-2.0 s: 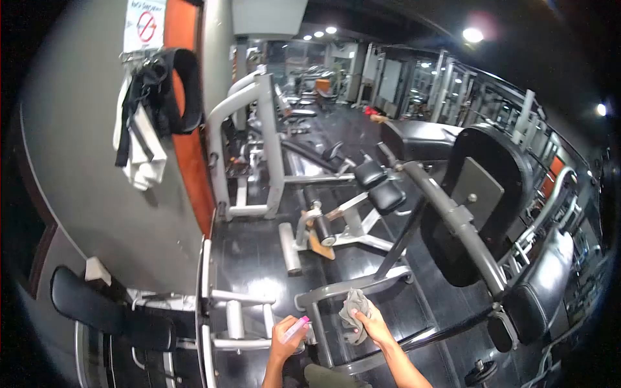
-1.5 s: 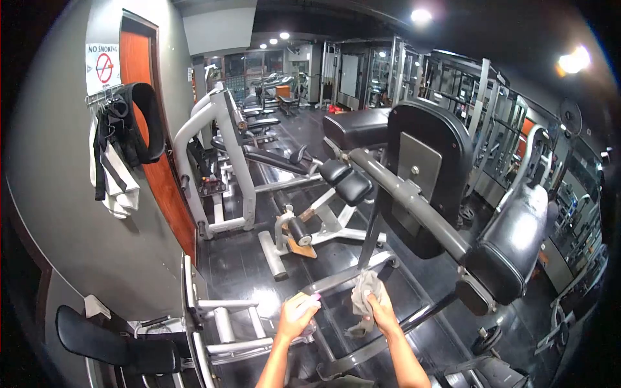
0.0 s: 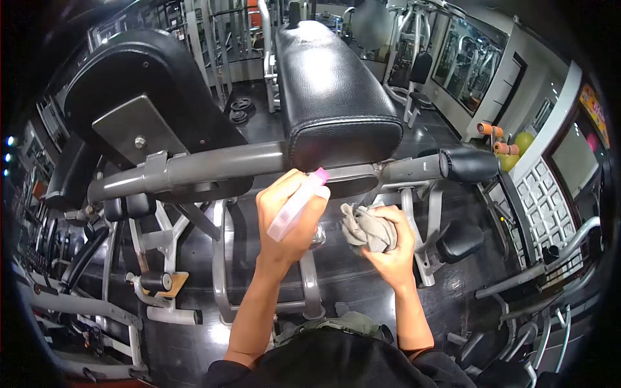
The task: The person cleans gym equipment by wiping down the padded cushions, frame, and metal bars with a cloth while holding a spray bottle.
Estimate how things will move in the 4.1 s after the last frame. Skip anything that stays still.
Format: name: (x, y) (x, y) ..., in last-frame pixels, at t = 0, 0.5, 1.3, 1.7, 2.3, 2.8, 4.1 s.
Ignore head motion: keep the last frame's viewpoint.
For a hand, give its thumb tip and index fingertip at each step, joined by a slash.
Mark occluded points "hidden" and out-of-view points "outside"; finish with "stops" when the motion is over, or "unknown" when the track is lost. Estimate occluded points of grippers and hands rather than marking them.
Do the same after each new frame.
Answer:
clear spray bottle with pink nozzle: (301, 209) (286, 205) (250, 211) (259, 215) (260, 218) (262, 230) (268, 257)
gray cleaning cloth: (368, 229) (362, 163) (384, 153) (309, 173) (316, 201) (327, 210) (335, 212)
left hand: (322, 194)/(317, 200) (307, 191)/(310, 200) (248, 194)/(266, 200) (261, 200)/(279, 209) (266, 205)/(281, 211) (266, 216)/(280, 220) (269, 241)/(279, 245)
right hand: (360, 243)/(374, 211) (363, 179)/(378, 146) (373, 160)/(392, 130) (320, 195)/(317, 158) (316, 219)/(320, 188) (327, 217)/(336, 199) (327, 219)/(341, 198)

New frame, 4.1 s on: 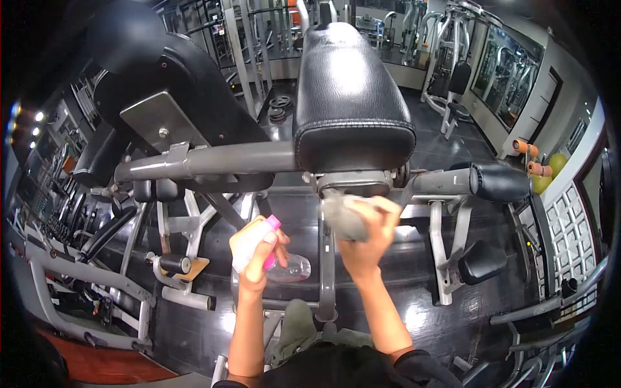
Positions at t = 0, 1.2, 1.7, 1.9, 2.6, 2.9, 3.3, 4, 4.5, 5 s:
clear spray bottle with pink nozzle: (269, 252) (245, 226) (215, 192) (206, 189) (207, 196) (212, 198) (207, 198) (177, 202) (165, 196) (166, 191)
gray cleaning cloth: (343, 216) (367, 211) (319, 223) (293, 234) (246, 160) (258, 142) (274, 165) (298, 193) (293, 194) (267, 193)
left hand: (271, 237)/(283, 242) (250, 205)/(262, 213) (225, 188)/(224, 193) (213, 182)/(216, 188) (217, 193)/(221, 190) (224, 190)/(224, 190) (218, 195)/(221, 195) (185, 196)/(192, 204) (172, 188)/(178, 196) (173, 183)/(179, 190)
right hand: (336, 223)/(350, 203) (357, 214)/(375, 197) (315, 219)/(335, 210) (289, 230)/(305, 222) (248, 181)/(248, 148) (261, 156)/(267, 134) (270, 184)/(277, 163) (316, 191)/(326, 182) (316, 190)/(313, 180) (268, 184)/(295, 194)

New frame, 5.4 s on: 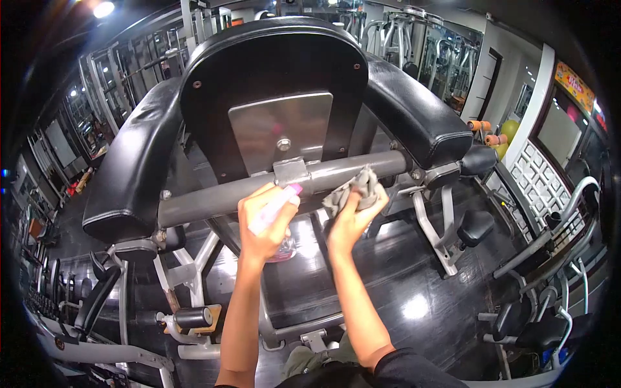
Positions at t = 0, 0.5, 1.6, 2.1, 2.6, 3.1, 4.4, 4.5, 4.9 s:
clear spray bottle with pink nozzle: (277, 218) (275, 220) (264, 224) (246, 231) (236, 223) (236, 225) (210, 254) (205, 261) (198, 277)
gray cleaning cloth: (354, 191) (352, 171) (341, 168) (335, 178) (305, 180) (273, 183) (286, 220) (290, 220) (241, 220)
left hand: (291, 201)/(293, 207) (293, 200)/(290, 208) (278, 213)/(280, 220) (261, 215)/(256, 229) (251, 210)/(248, 219) (246, 210)/(249, 219) (219, 236)/(225, 239) (214, 242)/(220, 245) (202, 254)/(209, 259)
right hand: (353, 189)/(367, 184) (346, 173)/(360, 158) (334, 174)/(341, 158) (326, 183)/(336, 162) (301, 194)/(312, 165) (271, 194)/(285, 168) (288, 216)/(314, 212) (298, 214)/(327, 223) (248, 234)/(243, 209)

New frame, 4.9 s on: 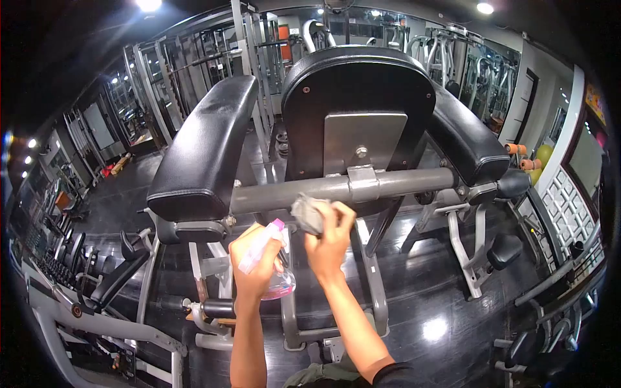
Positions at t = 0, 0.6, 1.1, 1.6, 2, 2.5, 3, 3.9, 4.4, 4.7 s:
clear spray bottle with pink nozzle: (269, 260) (272, 249) (250, 252) (239, 258) (233, 264) (228, 271) (214, 283) (196, 284) (179, 280) (177, 290)
gray cleaning cloth: (310, 214) (352, 182) (299, 188) (287, 208) (280, 224) (278, 231) (250, 222) (258, 213) (212, 227) (183, 223)
left hand: (277, 239)/(283, 245) (285, 219)/(290, 231) (261, 222)/(265, 230) (245, 231)/(251, 238) (238, 241)/(244, 246) (233, 253)/(239, 260) (216, 268)/(222, 275) (194, 262)/(203, 268) (172, 257)/(186, 264) (166, 267)/(180, 273)
right hand: (314, 228)/(316, 204) (351, 192)/(362, 167) (309, 198)/(308, 174) (295, 219)/(295, 193) (276, 228)/(291, 221) (290, 217)/(302, 205) (246, 222)/(265, 216) (256, 225)/(262, 196) (229, 237)/(212, 217) (205, 233)/(177, 214)

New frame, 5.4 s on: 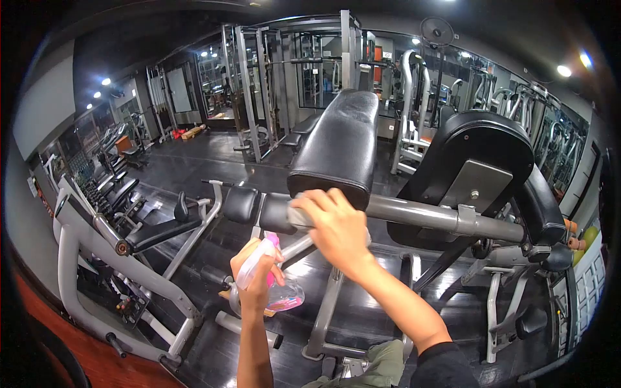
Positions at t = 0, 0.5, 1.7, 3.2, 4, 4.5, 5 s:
clear spray bottle with pink nozzle: (271, 273) (272, 272) (291, 279) (295, 300) (479, 234) (481, 213) (444, 210)
gray cleaning cloth: (301, 214) (283, 200) (320, 223) (369, 248) (485, 291) (492, 276) (526, 176)
left hand: (268, 254)/(278, 261) (270, 252)/(279, 258) (290, 259)/(296, 264) (298, 281)/(303, 287) (496, 211)/(494, 211) (494, 177)/(493, 177) (447, 183)/(450, 195)
right hand: (314, 220)/(301, 205) (296, 205)/(283, 191) (328, 236)/(320, 212) (373, 258)/(372, 240) (496, 288)/(500, 269) (484, 279)/(503, 266) (521, 178)/(536, 167)

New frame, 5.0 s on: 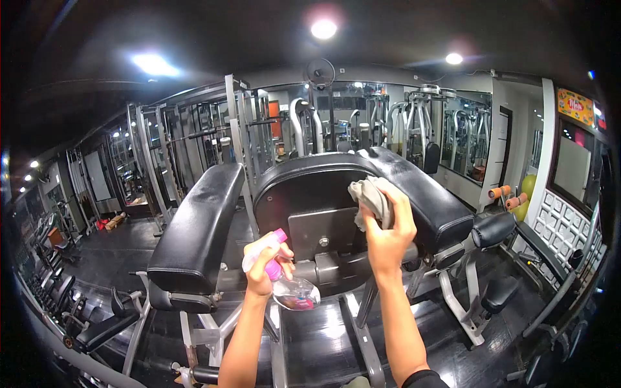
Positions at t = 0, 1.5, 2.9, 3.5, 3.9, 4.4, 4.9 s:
clear spray bottle with pink nozzle: (279, 272) (265, 284) (257, 290) (255, 291) (256, 292) (262, 288) (262, 287)
gray cleaning cloth: (371, 202) (325, 189) (303, 215) (273, 250) (307, 225) (315, 229) (317, 233)
left hand: (272, 246)/(286, 254) (252, 255)/(274, 264) (244, 270)/(266, 272) (230, 269)/(260, 267) (232, 266)/(260, 272) (254, 265)/(271, 269) (255, 267)/(272, 268)
right hand: (367, 205)/(380, 186) (319, 198)/(330, 174) (304, 226)/(305, 207) (286, 261)/(271, 246) (313, 237)/(307, 219) (312, 239)/(319, 220) (320, 242)/(319, 224)

